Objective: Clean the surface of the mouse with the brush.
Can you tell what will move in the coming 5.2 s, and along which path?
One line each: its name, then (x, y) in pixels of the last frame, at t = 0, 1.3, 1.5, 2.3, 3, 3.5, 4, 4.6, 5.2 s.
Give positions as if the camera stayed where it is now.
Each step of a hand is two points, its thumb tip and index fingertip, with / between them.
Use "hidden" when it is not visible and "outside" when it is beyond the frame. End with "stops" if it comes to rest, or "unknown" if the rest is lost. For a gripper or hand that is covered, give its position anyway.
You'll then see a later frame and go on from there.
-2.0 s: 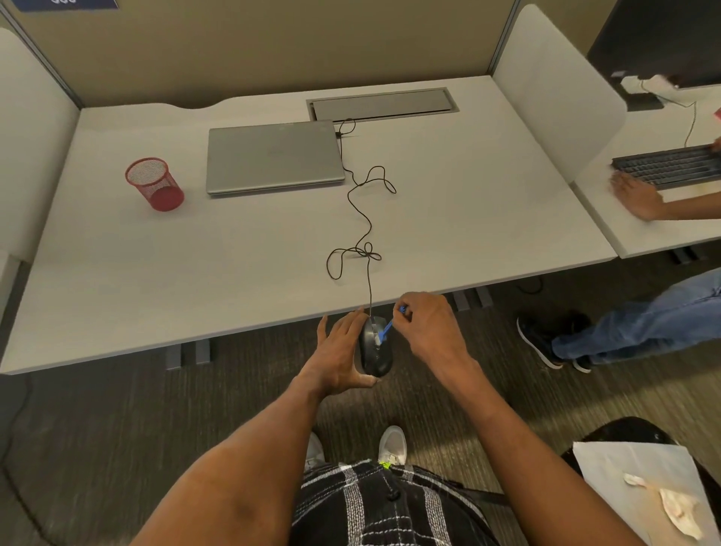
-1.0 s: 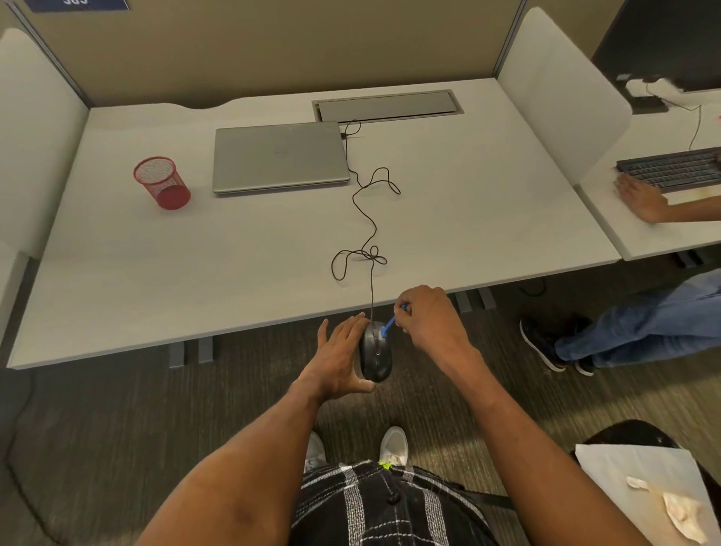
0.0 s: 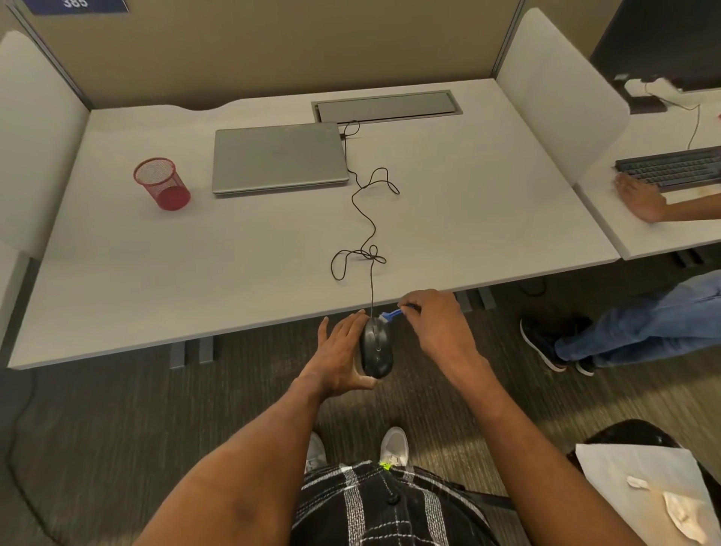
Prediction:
small blue brush: (398, 313) (394, 333) (391, 357) (395, 370) (389, 359) (411, 353) (374, 368) (402, 310) (405, 321)
right hand: (405, 307)/(401, 304) (403, 328)/(396, 321) (399, 347)/(390, 343) (400, 363)/(396, 365) (405, 357)/(397, 349) (428, 351)/(421, 342) (381, 372)/(378, 377) (420, 314)/(411, 307) (425, 328)/(417, 317)

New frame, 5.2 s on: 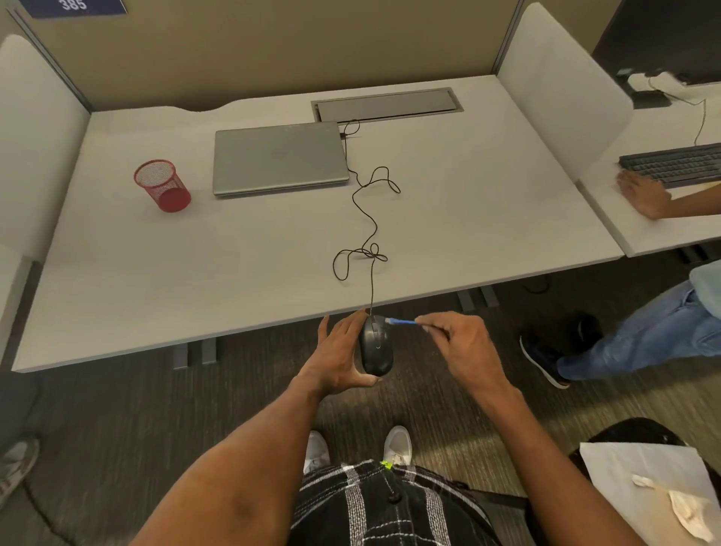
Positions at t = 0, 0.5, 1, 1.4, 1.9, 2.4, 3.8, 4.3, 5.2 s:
black wired mouse: (376, 346) (377, 345) (378, 344) (378, 346) (377, 345) (378, 347) (381, 342) (380, 320) (342, 245)
small blue brush: (407, 322) (406, 334) (398, 338) (391, 326) (389, 319) (382, 325) (416, 352) (436, 362) (400, 286)
left hand: (384, 377)/(368, 310) (385, 377)/(367, 308) (385, 376)/(367, 309) (385, 378)/(367, 310) (385, 378)/(372, 310) (384, 378)/(370, 309) (401, 370)/(367, 306) (400, 347)/(366, 288) (351, 260)/(330, 217)
right hand: (427, 329)/(418, 317) (424, 339)/(414, 329) (414, 344)/(403, 337) (402, 337)/(395, 329) (395, 334)/(393, 328) (391, 345)/(385, 337) (437, 358)/(424, 353) (454, 363)/(442, 363) (419, 293)/(408, 285)

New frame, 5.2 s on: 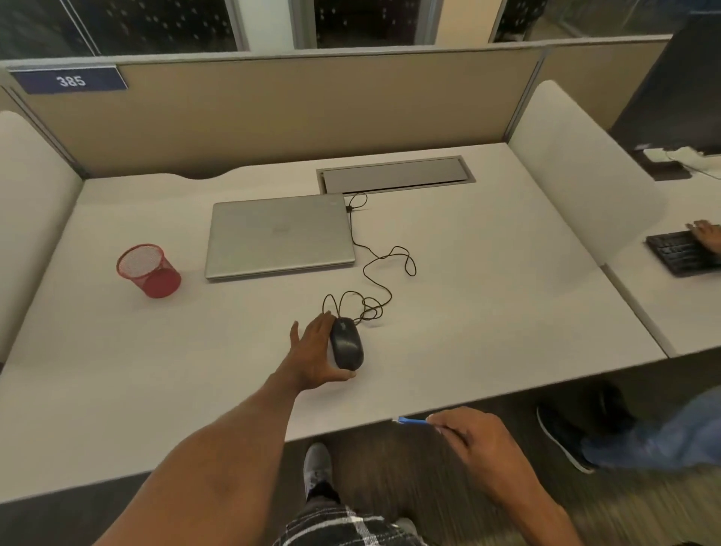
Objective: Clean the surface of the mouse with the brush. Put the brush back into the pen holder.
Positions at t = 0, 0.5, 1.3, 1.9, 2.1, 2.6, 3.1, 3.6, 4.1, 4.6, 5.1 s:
small blue brush: (417, 422) (405, 392) (405, 394) (420, 385) (408, 361) (306, 301) (196, 241) (123, 226) (134, 258) (137, 261) (128, 255)
left hand: (356, 371)/(333, 314) (346, 354)/(328, 300) (346, 372)/(329, 314) (347, 361)/(326, 310) (316, 347)/(307, 316) (245, 343)/(231, 319) (231, 322)/(217, 301) (233, 321)/(223, 303) stops
right hand: (440, 434)/(427, 422) (424, 400)/(414, 391) (425, 400)/(414, 392) (426, 391)/(422, 377) (408, 366)/(408, 352) (318, 297)/(312, 288) (203, 230)/(201, 226) (125, 209)/(125, 210) (130, 240)/(130, 243) (132, 239)/(127, 239) (147, 252)/(143, 239)

